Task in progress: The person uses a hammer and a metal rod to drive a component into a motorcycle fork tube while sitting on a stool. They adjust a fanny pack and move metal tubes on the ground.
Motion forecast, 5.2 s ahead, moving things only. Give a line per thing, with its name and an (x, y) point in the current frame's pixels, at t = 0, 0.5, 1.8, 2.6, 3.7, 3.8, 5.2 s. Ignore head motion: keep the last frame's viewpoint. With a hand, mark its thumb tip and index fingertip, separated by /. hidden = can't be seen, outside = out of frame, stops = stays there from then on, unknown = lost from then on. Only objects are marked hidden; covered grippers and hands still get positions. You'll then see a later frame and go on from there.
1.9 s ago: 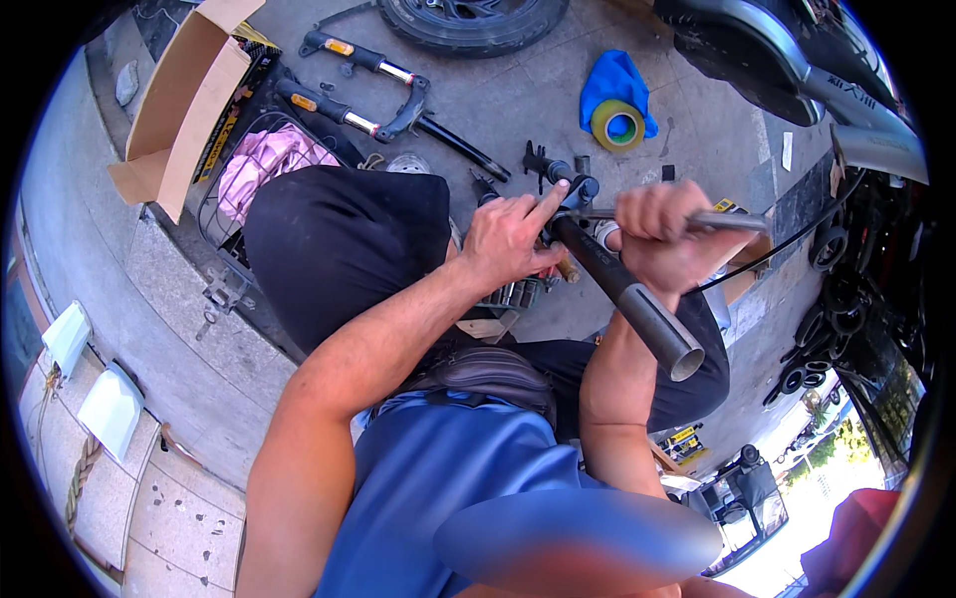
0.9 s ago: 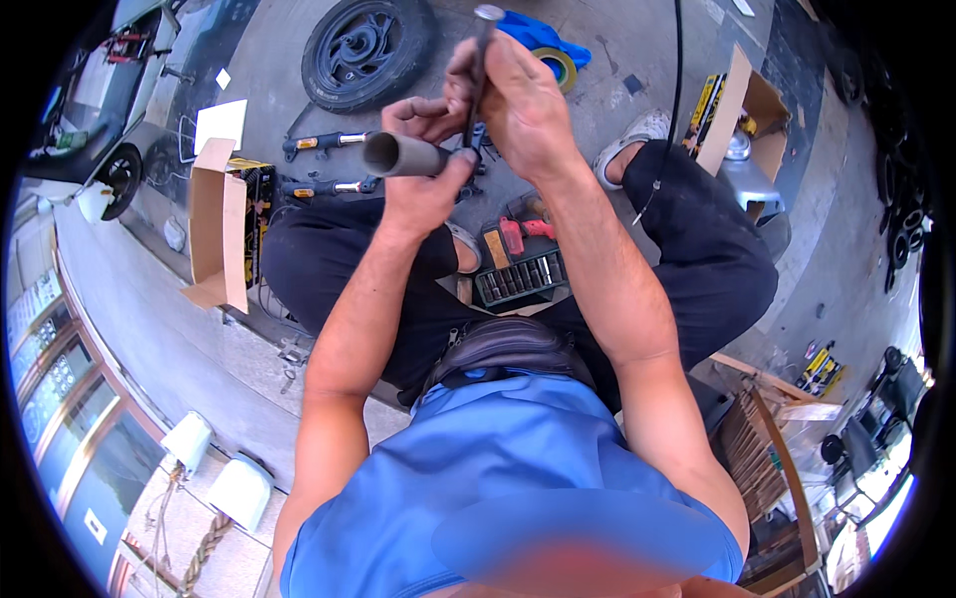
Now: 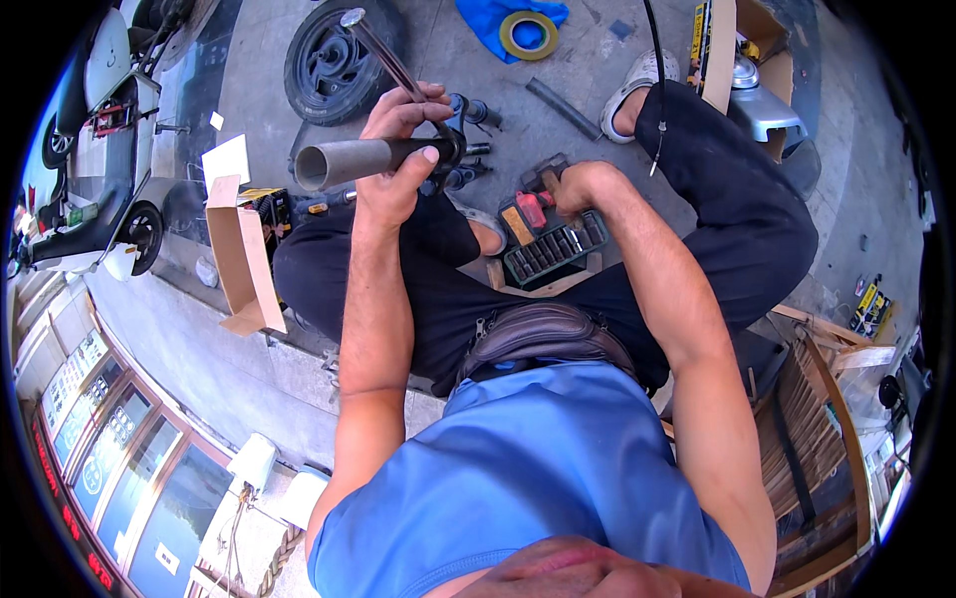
black motorcycle fork with steel steering tube: (418, 151) (419, 147) (420, 149) (416, 149) (415, 151) (418, 148) (384, 163)
steel chisel rod: (396, 72) (397, 71) (382, 89) (380, 73) (377, 79) (384, 77) (266, 124)
wooden-handled hammer: (553, 182) (555, 177) (654, 5) outside outside outside (649, 17)
left hand: (439, 151)/(447, 111) (439, 149)/(445, 110) (434, 146)/(417, 132) (440, 135)/(430, 114) (439, 139)/(431, 118) (446, 135)/(439, 119) (346, 132)/(347, 142)
right hand: (566, 214)/(573, 202) (554, 196)/(567, 178) outside outside outside outside outside

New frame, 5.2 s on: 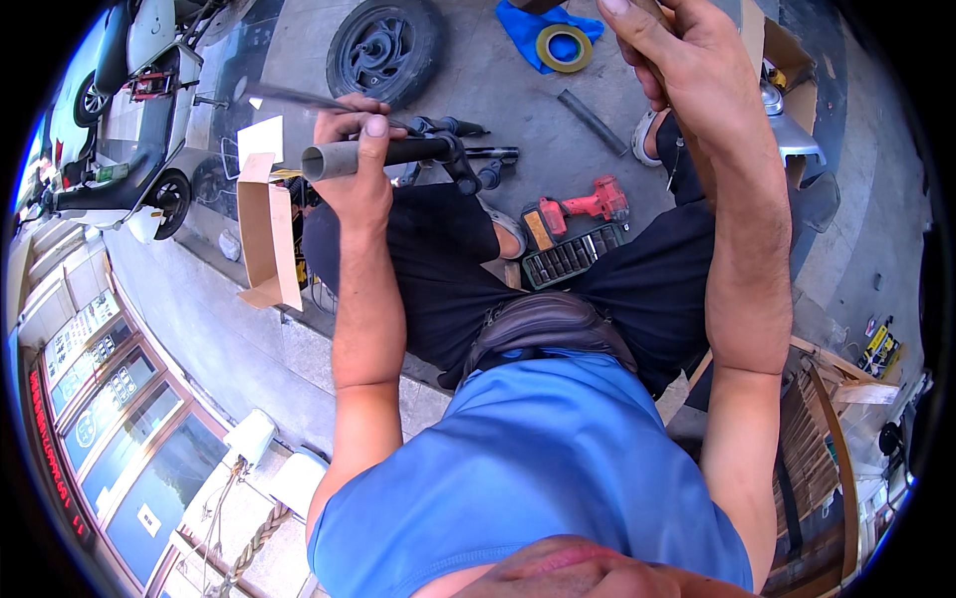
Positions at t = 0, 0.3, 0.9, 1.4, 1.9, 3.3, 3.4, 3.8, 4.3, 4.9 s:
black motorcycle fork with steel steering tube: (418, 149) (427, 150) (447, 112) (465, 74) (520, 37) (521, 12) (512, 16) (513, 20) stops
steel chisel rod: (314, 102) (362, 89) (417, 63) (346, 35) outside outside outside outside outside outside
wooden-handled hammer: (650, 30) (638, 40) (626, 34) (666, 29) (712, 51) (688, 45) (686, 46) (682, 47) (676, 47) (670, 45)
left hand: (387, 118)/(386, 127) (405, 130)/(409, 118) (425, 120)/(438, 113) (394, 37)/(411, 43) (506, 29)/(504, 17) (498, 34)/outside (504, 36)/outside (508, 33)/outside (505, 14)/outside outside
right hand: outside (589, 11)/outside (587, 15)/outside (633, 13)/outside (682, 36)/(681, 17) (655, 39)/(659, 20) (652, 39)/(656, 20) (647, 40)/(649, 20) (641, 41)/(646, 21) (638, 34)/(648, 22)

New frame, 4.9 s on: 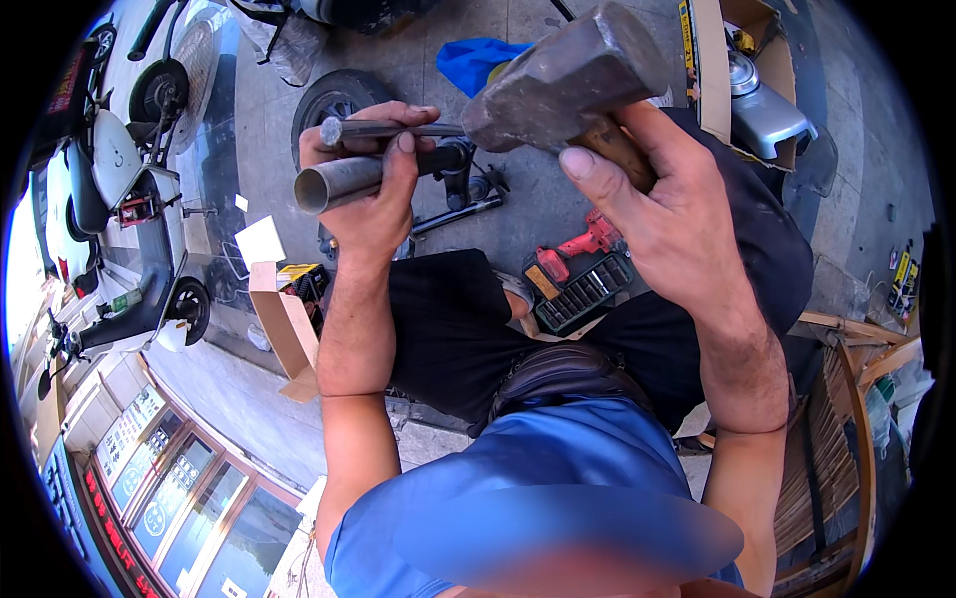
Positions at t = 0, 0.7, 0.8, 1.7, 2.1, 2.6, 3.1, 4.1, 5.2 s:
black motorcycle fork with steel steering tube: (433, 160) (438, 168) (436, 168) (440, 177) (435, 177) (433, 179) (434, 185) (421, 186) (421, 188)
steel chisel rod: (388, 130) (403, 113) (385, 109) (455, 134) (439, 118) (444, 119) (440, 121) (425, 86) (426, 101)
wooden-handled hammer: (612, 147) (499, 87) (438, 69) (529, 108) (534, 162) (529, 152) (520, 160) (727, 218) (708, 248)
left hand: (411, 133)/(362, 124) (448, 124)/(406, 106) (443, 125)/(398, 106) (416, 157)/(408, 132) (425, 176)/(433, 114) (429, 186)/(436, 100) (440, 203)/(447, 105) (433, 180)/(448, 106) (431, 190)/(451, 124)
right hand: (568, 159)/(581, 110) (436, 160)/(456, 42) (390, 136)/(412, 22) (440, 49)/outside (430, 39)/outside (425, 24)/outside (422, 36)/outside outside (379, 22)/outside

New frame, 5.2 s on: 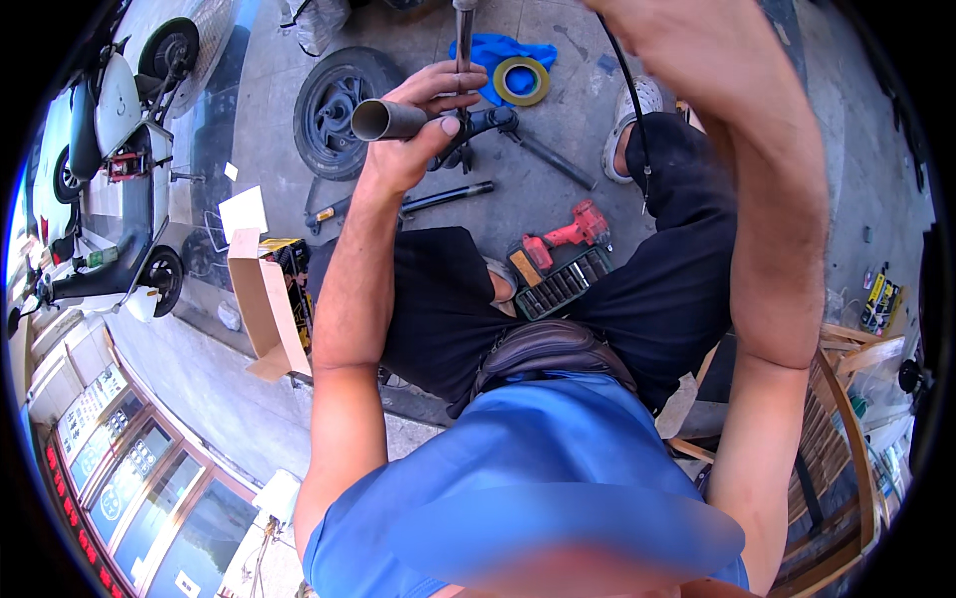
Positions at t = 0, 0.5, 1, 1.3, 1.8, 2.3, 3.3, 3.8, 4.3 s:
black motorcycle fork with steel steering tube: (444, 127) (435, 132) (421, 143) (434, 131) (438, 128) (439, 126) (438, 131) (431, 125) (437, 122)
steel chisel rod: (463, 52) (435, 50) (386, 63) (428, 51) (434, 57) (439, 56) (460, 57) (442, 48) (447, 50)
wooden-handled hammer: (710, 120) (705, 113) (623, 87) (620, 65) (624, 65) (623, 63) (784, 78) (691, 81) outside
left hand: (457, 123)/(477, 80) (442, 99)/(456, 78) (394, 108)/(410, 75) (417, 122)/(445, 83) (430, 125)/(452, 93) (435, 122)/(454, 96) (450, 116)/(465, 97) (438, 124)/(458, 85) (444, 120)/(463, 89)
right hand: outside outside (556, 4)/(553, 9) (558, 11)/(553, 11) outside outside outside outside outside

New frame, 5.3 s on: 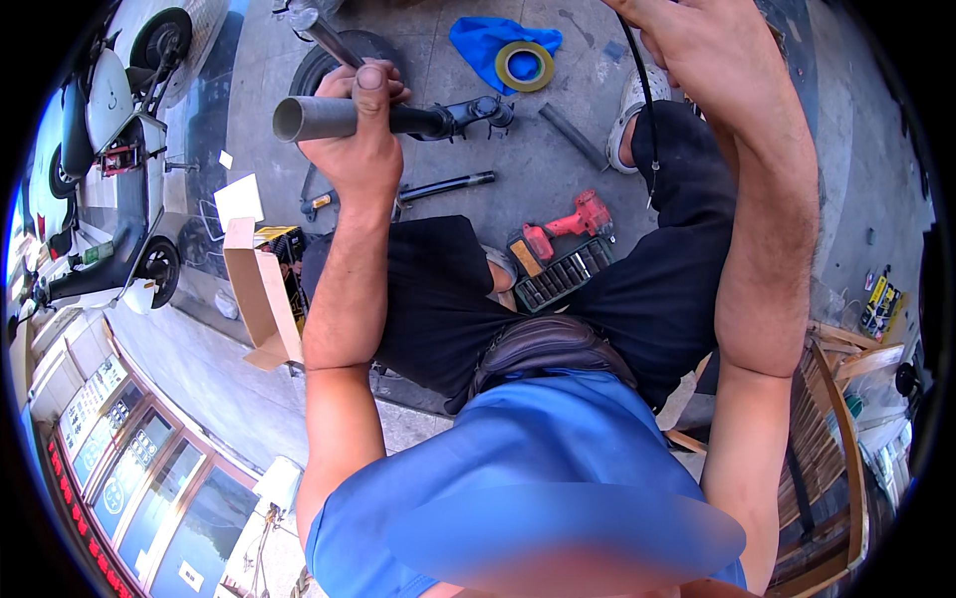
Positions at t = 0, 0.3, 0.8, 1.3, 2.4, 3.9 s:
black motorcycle fork with steel steering tube: (415, 121) (426, 116) (430, 111) (447, 124) (450, 117) (435, 119)
steel chisel rod: (336, 48) (364, 35) (414, 39) (434, 47) (425, 24) (423, 34)
wooden-handled hammer: (720, 135) (718, 132) (712, 131) hidden outside outside
left hand: (380, 72)/(391, 77) (404, 122)/(415, 77) (416, 76)/(418, 83) (459, 131)/(452, 89) (447, 121)/(454, 66) (451, 103)/(459, 68)

